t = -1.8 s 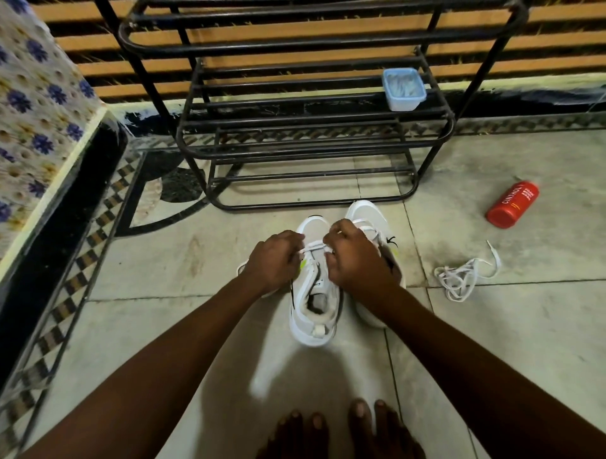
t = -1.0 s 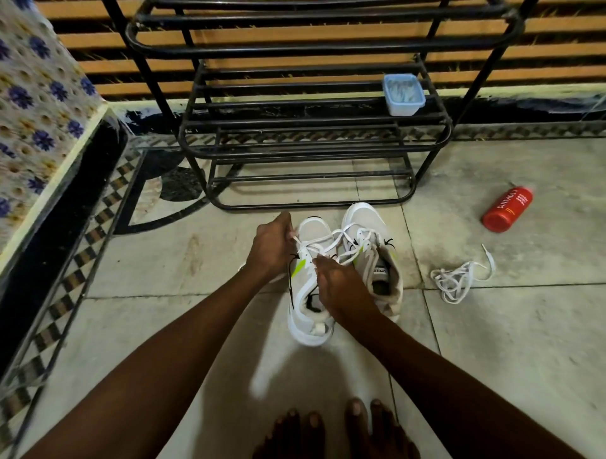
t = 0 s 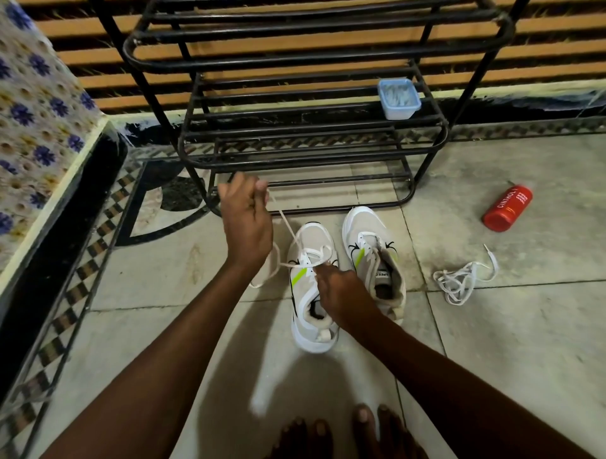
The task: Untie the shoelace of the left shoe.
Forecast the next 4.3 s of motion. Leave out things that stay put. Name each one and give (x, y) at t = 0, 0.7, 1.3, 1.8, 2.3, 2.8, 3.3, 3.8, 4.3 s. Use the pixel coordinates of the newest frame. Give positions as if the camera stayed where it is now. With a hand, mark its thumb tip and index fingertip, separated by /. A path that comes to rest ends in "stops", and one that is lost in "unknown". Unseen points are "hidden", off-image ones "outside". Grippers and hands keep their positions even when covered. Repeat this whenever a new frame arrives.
white shoelace: (295, 250) (305, 259) (269, 238) (295, 253) (284, 265) (280, 264) (252, 266) (245, 262) (244, 261)
left hand: (257, 179)/(265, 203) (292, 252)/(285, 258) (239, 179)/(250, 193) (295, 244)/(296, 258) (279, 250)/(281, 258) (270, 253)/(282, 251) (297, 248)/(285, 237) (291, 257)/(298, 257) (295, 254)/(299, 256)
right hand: (320, 274)/(318, 273) (319, 274)/(318, 273) (319, 273)/(317, 273) (319, 274)/(317, 271) (329, 281)/(323, 268) (334, 294)/(329, 268) (337, 293)/(329, 272) (336, 296)/(330, 274) (334, 299)/(328, 274)

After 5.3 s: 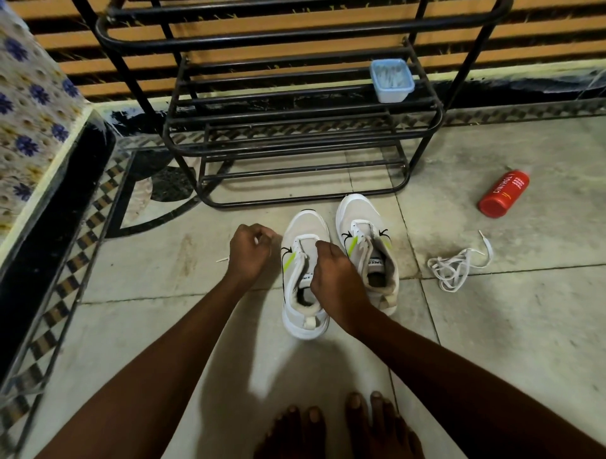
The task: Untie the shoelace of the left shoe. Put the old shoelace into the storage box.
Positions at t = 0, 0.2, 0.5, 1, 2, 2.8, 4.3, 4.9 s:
white shoelace: (224, 259) (253, 239) (239, 241) (321, 211) (478, 252) (458, 258) (441, 256) (441, 256)
small translucent plastic box: (392, 87) (392, 87) (392, 87) (392, 87) (392, 87) (392, 87) (380, 92) (311, 138)
blue plastic lid: (392, 76) (392, 76) (392, 76) (392, 76) (392, 76) (392, 76) (382, 79) (314, 127)
left hand: (266, 238)/(275, 239) (262, 262)/(255, 248) (262, 263)/(258, 267) (309, 195)/(309, 205) (477, 229)/(476, 228) (452, 271)/(444, 263) (368, 92)/(370, 84) (291, 115)/(307, 109)
right hand: (321, 268)/(317, 254) (315, 256)/(315, 249) (319, 255)/(315, 243) (314, 244)/(310, 215) (504, 255)/(496, 248) (468, 283)/(476, 282) (395, 85)/(397, 87) (337, 143)/(345, 138)

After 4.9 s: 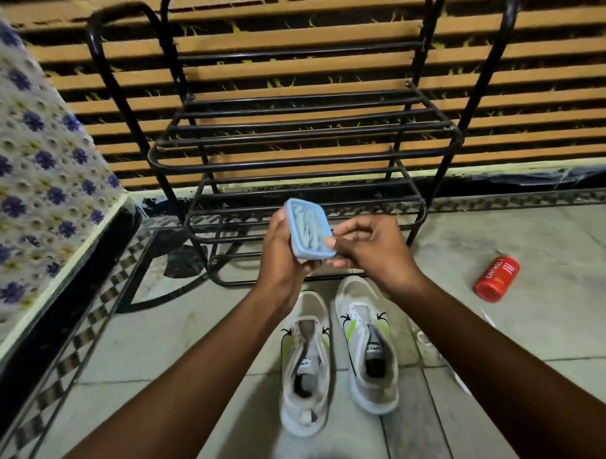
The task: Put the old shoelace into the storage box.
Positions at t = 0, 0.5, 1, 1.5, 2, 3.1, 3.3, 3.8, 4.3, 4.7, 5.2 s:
small translucent plastic box: (308, 235) (305, 275) (311, 297) (314, 304) (229, 310) (193, 343) (203, 345) (211, 337) (197, 342) (204, 340) (297, 343)
blue plastic lid: (310, 228) (313, 269) (318, 293) (321, 299) (259, 331) (224, 390) (230, 385) stops
bundle of off-white shoelaces: hidden hidden hidden hidden (234, 303) (202, 335) (214, 337) (221, 318) (240, 316) (243, 313) (241, 317)
left hand: (291, 218)/(305, 213) (294, 245)/(311, 256) (310, 265)/(324, 276) (309, 276)/(313, 282) (219, 298)/(233, 296) (177, 330)/(198, 327) (193, 330)/(209, 327) (203, 321)/(222, 321) (186, 330)/(201, 332) (196, 325)/(211, 327) (295, 307)/(312, 319)
right hand: (329, 241)/(336, 238) (319, 272)/(316, 251) (322, 290)/(318, 259) (322, 292)/(318, 266) (282, 324)/(283, 318) (244, 379)/(228, 367) (229, 346)/(219, 320) (232, 325)/(223, 312) (253, 313)/(248, 309) (256, 318)/(249, 297) (320, 321)/(321, 314)

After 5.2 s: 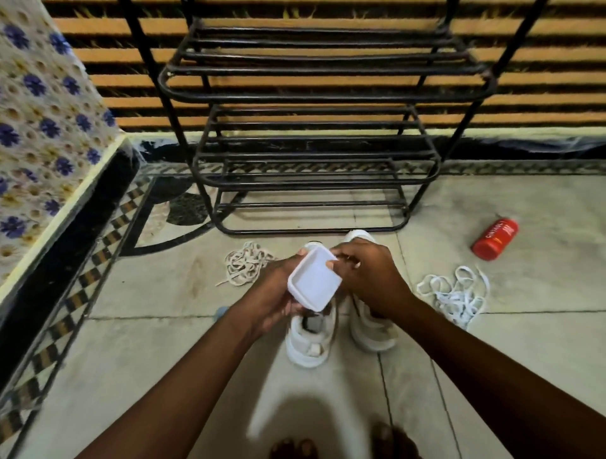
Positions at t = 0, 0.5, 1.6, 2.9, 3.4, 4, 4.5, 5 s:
white shoelace: (450, 299) (450, 299) (450, 299) (489, 341) (469, 345) (476, 351) (469, 350) (466, 356)
white shoelace: (466, 300) (466, 300) (466, 300) (496, 344) (476, 339) (482, 350) (475, 349) (470, 356)
small translucent plastic box: (314, 278) (445, 310) (521, 366) (530, 361) stops
left hand: (307, 251)/(322, 263) (415, 330)/(402, 277) (475, 385)/(463, 342) (476, 344)/(484, 337) (467, 349)/(469, 348) (468, 359)/(461, 335) (438, 334)/(445, 327) (455, 333)/(464, 323)
right hand: (331, 265)/(331, 259) (434, 295)/(439, 302) (500, 369)/(519, 374) (504, 358)/(504, 350) (474, 353)/(468, 354) (489, 320)/(493, 325) (485, 326)/(482, 323) (471, 368)/(471, 357)

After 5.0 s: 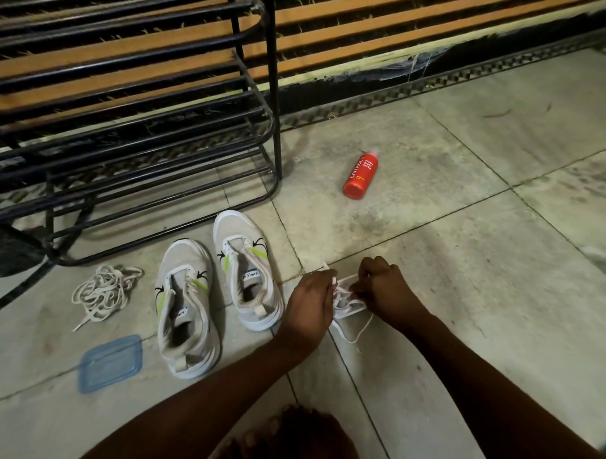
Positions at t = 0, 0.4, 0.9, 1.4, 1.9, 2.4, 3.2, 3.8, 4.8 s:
white shoelace: (345, 301) (358, 298) (357, 302) (347, 300) (336, 310) (340, 301) (352, 298) (343, 294) (338, 290)
white shoelace: (348, 299) (361, 294) (361, 300) (351, 300) (338, 306) (344, 301) (355, 298) (346, 294) (341, 289)
small translucent plastic box: (347, 300) (347, 300) (347, 300) (353, 303) (340, 312) (346, 302) (350, 300) (346, 293) (343, 288)
left hand: (328, 285)/(334, 272) (337, 304)/(346, 299) (337, 308)/(345, 309) (338, 288)/(341, 278) (347, 341)/(337, 283) (329, 300)/(332, 303) (349, 312)/(346, 308) (331, 295)/(336, 290) (327, 291)/(328, 289)
right hand: (358, 306)/(355, 297) (374, 286)/(377, 281) (375, 313)/(380, 312) (361, 286)/(365, 290) (353, 305)/(353, 315) (359, 301)/(355, 308) (364, 306)/(362, 288) (361, 295)/(357, 294) (358, 292)/(354, 296)

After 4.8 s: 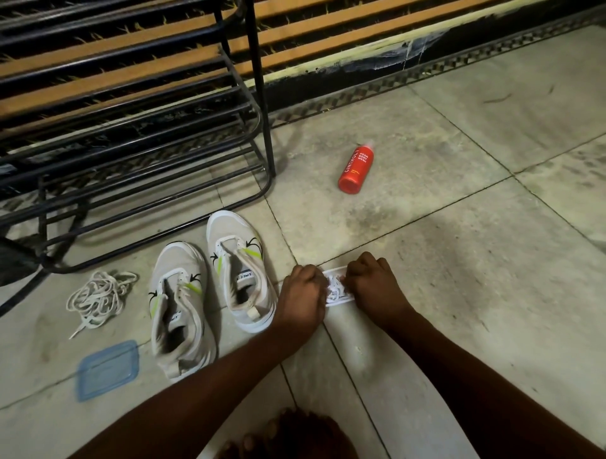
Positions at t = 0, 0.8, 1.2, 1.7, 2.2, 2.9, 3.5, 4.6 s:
white shoelace: (334, 289) (337, 286) (335, 287) (315, 292) (315, 292) (315, 292) hidden hidden
white shoelace: (337, 288) (340, 286) (338, 286) (318, 295) (318, 295) (318, 295) hidden hidden
small translucent plastic box: (338, 287) (339, 285) (339, 284) (318, 295) (318, 295) (318, 295) (318, 295) (340, 288)
blue plastic lid: (108, 370) (108, 370) (108, 370) (108, 370) (108, 370) (143, 310) (260, 248) (342, 283)
left hand: (323, 290)/(325, 288) (325, 293)/(329, 298) (327, 291)/(331, 293) (291, 276)/(296, 265) (123, 324)/(118, 310) (123, 343)/(97, 295) (239, 276)/(213, 234) (336, 309)/(329, 274)
right hand: (354, 291)/(352, 293) (357, 293)/(354, 296) (360, 293)/(355, 298) (312, 264)/(313, 261) (207, 289)/(203, 278) (207, 301)/(201, 288) (251, 292)/(252, 244) (359, 296)/(349, 280)

